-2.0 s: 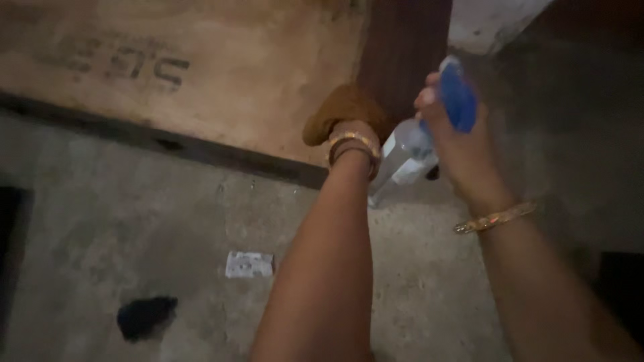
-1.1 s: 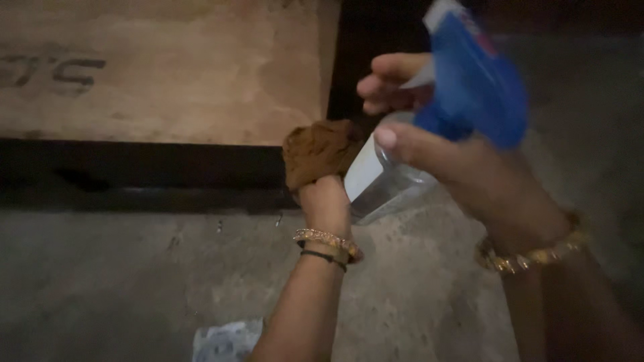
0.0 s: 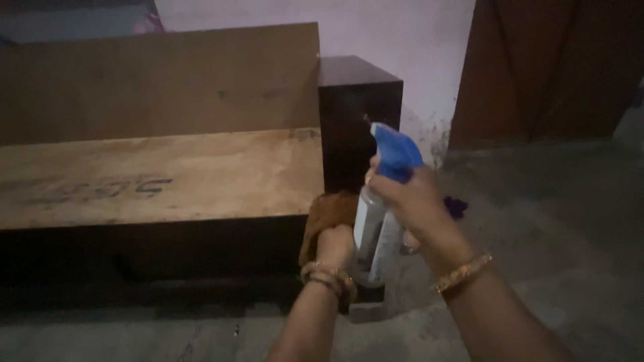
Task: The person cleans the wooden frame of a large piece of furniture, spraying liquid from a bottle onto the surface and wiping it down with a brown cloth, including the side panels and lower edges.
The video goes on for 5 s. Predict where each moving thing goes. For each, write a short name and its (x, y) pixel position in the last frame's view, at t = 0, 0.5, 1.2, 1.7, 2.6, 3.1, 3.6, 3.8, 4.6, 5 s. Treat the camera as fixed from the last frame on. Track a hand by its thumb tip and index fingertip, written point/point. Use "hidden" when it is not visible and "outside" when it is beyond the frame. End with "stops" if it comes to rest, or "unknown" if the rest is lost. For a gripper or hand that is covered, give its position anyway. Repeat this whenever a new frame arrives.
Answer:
brown cloth: (327, 221) (320, 222) (329, 124) (343, 118) (354, 125) (356, 195) (350, 131) (363, 168) (350, 153) (335, 263)
clear spray bottle with blue trigger: (382, 209) (384, 217) (389, 226) (396, 215) (394, 212) (405, 216) (404, 215) (403, 231) (402, 236) (401, 268)
left hand: (344, 227)/(353, 241) (343, 232)/(347, 245) (363, 153)/(356, 139) (354, 129)/(343, 105) (365, 168)/(369, 142) (374, 233)/(390, 210) (353, 135)/(339, 102) (364, 202)/(372, 179) (345, 177)/(338, 172) (317, 272)/(311, 264)
right hand: (367, 176)/(371, 162) (367, 187)/(375, 177) (370, 198)/(375, 171) (381, 185)/(388, 173) (371, 177)/(378, 171) (385, 182)/(394, 173) (381, 189)/(387, 191) (380, 209)/(385, 200) (384, 219)/(389, 214) (378, 249)/(387, 245)

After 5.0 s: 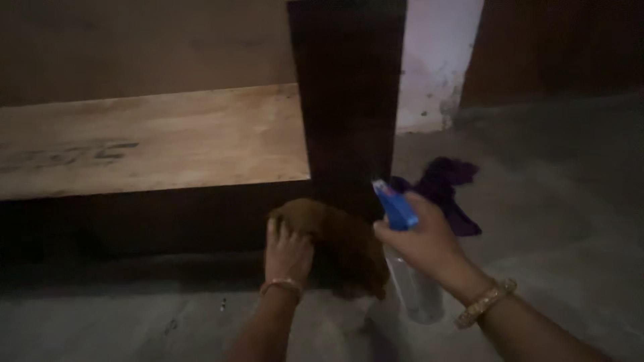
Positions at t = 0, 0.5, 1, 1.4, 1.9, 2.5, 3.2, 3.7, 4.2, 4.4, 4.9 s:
brown cloth: (330, 239) (180, 231) (251, 210) (192, 217) (188, 214) (189, 220) (215, 211) (301, 151) outside (371, 55) (352, 163)
clear spray bottle with blue trigger: (409, 253) (389, 294) (333, 310) (364, 344) (374, 354) outside (380, 355) (370, 331) stops
left hand: (309, 249)/(303, 241) (195, 240)/(190, 241) (234, 209)/(235, 208) (174, 216)/(190, 218) (167, 213)/(184, 219) (173, 220)/(189, 222) (214, 212)/(220, 219) (332, 160)/(326, 170) (387, 23)/outside (391, 73)/(379, 30) (347, 198)/(350, 192)
right hand: (380, 226)/(391, 221) (364, 290)/(382, 285) (311, 309)/(330, 297) (328, 315)/(350, 303) (346, 336)/(369, 314) outside/(324, 354) (349, 348)/(376, 319) (374, 221)/(384, 181) (365, 59)/(382, 2) (368, 115)/(387, 63) (370, 173)/(384, 161)

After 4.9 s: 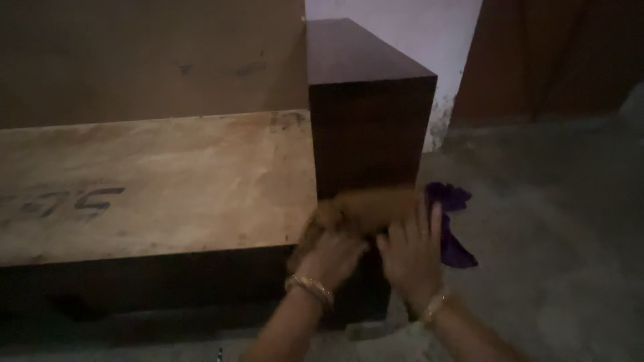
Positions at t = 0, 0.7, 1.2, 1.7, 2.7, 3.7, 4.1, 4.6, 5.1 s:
brown cloth: (357, 223) (338, 166) (353, 275) (358, 228) (346, 263) (350, 306) (376, 285) (338, 315) (324, 282)
left hand: (351, 257)/(353, 248) (352, 177)/(351, 153) (354, 297)/(349, 280) (373, 248)/(374, 229) (365, 291)/(361, 265) (368, 310)/(373, 288) (396, 283)/(409, 264) (331, 327)/(347, 309) (336, 282)/(334, 259)
right hand: (378, 241)/(391, 226) (365, 158)/(392, 126) (360, 283)/(380, 264) (386, 236)/(410, 208) (373, 268)/(395, 245) (383, 354)/(376, 343) (392, 313)/(397, 312) (359, 315)/(364, 315) (340, 286)/(344, 279)

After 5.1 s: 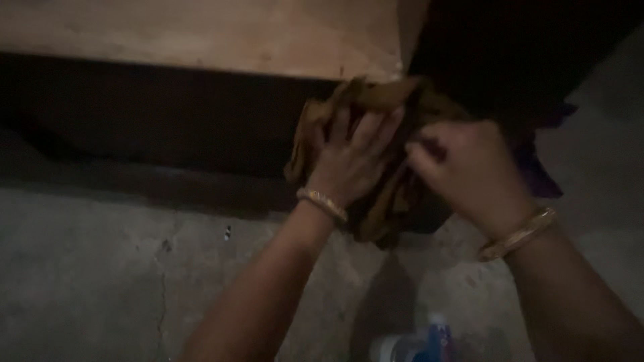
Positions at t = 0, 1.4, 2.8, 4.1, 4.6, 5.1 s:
brown cloth: (377, 146) (308, 187) (163, 222) (57, 150) (77, 147) (29, 167)
clear spray bottle with blue trigger: (418, 345) (418, 345) (362, 312) (256, 265) (255, 262) (195, 271)
left hand: (387, 153)/(396, 115) (329, 178)/(295, 152) (118, 183)/(162, 195) (75, 179)/(121, 183) (42, 112)/(92, 121) (11, 144)/(56, 147)
right hand: (409, 149)/(415, 141) (333, 201)/(331, 175) (354, 279)/(371, 252) (254, 210)/(272, 215) (240, 227)/(260, 208) (201, 235)/(225, 219)

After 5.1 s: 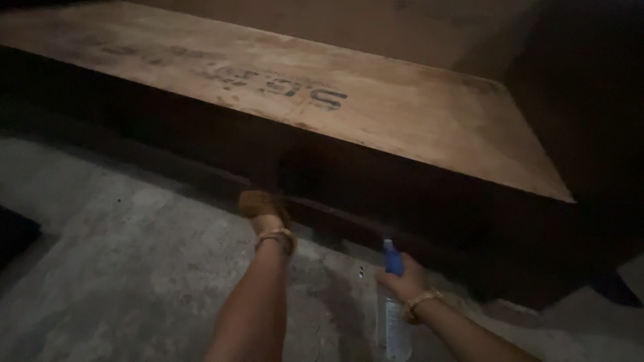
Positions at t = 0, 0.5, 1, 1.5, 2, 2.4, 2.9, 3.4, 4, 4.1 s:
brown cloth: (262, 208) (248, 214) (252, 207) (246, 214) (290, 185) (300, 184) (384, 202) (403, 201) (475, 238) (468, 243)
clear spray bottle with blue trigger: (393, 300) (330, 301) (304, 282) (296, 254) (347, 275) (346, 268) stops
left hand: (266, 193)/(273, 198) (235, 191)/(241, 193) (237, 188)/(252, 193) (234, 196)/(247, 202) (270, 176)/(280, 168) (293, 178)/(299, 176) (375, 194)/(380, 199) (388, 191)/(395, 202) (471, 246)/(459, 248) (468, 244)/(453, 246)
right hand: (375, 277)/(389, 270) (316, 271)/(328, 260) (288, 257)/(296, 249) (289, 231)/(298, 229) (332, 279)/(351, 247) (375, 295)/(360, 254) (401, 249)/(395, 252) (433, 220)/(428, 217) (440, 270)/(440, 266) (432, 275)/(433, 269)

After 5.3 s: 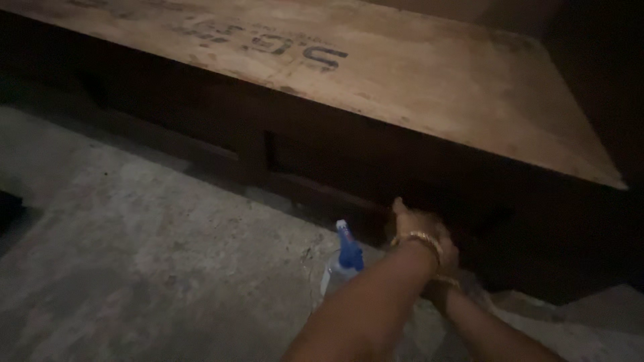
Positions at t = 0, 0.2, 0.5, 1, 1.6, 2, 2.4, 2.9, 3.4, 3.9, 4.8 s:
brown cloth: (415, 226) (364, 215) (333, 210) (283, 202) (292, 185) (244, 180) (279, 183) (316, 185) (316, 188) (403, 223) (428, 230)
clear spray bottle with blue trigger: (343, 263) (343, 263) (343, 263) (343, 263) (343, 263) (338, 268) (335, 265) (335, 265) (334, 265) (315, 227) (346, 217)
left hand: (432, 258)/(422, 239) (410, 235)/(400, 219) (346, 207)/(346, 200) (272, 219)/(279, 196) (281, 182)/(277, 172) (243, 186)/(236, 176) (290, 180)/(269, 180) (309, 161)/(331, 185) (345, 270)/(311, 230) (330, 243)/(299, 192) (363, 228)/(318, 170)
right hand: (414, 237)/(423, 229) (390, 224)/(396, 220) (345, 209)/(350, 215) (305, 200)/(306, 193) (351, 256)/(327, 228) (329, 289)/(335, 239) (366, 285)/(344, 241) (318, 220)/(304, 196) (347, 225)/(329, 202) (425, 254)/(407, 229) (455, 268)/(444, 242)

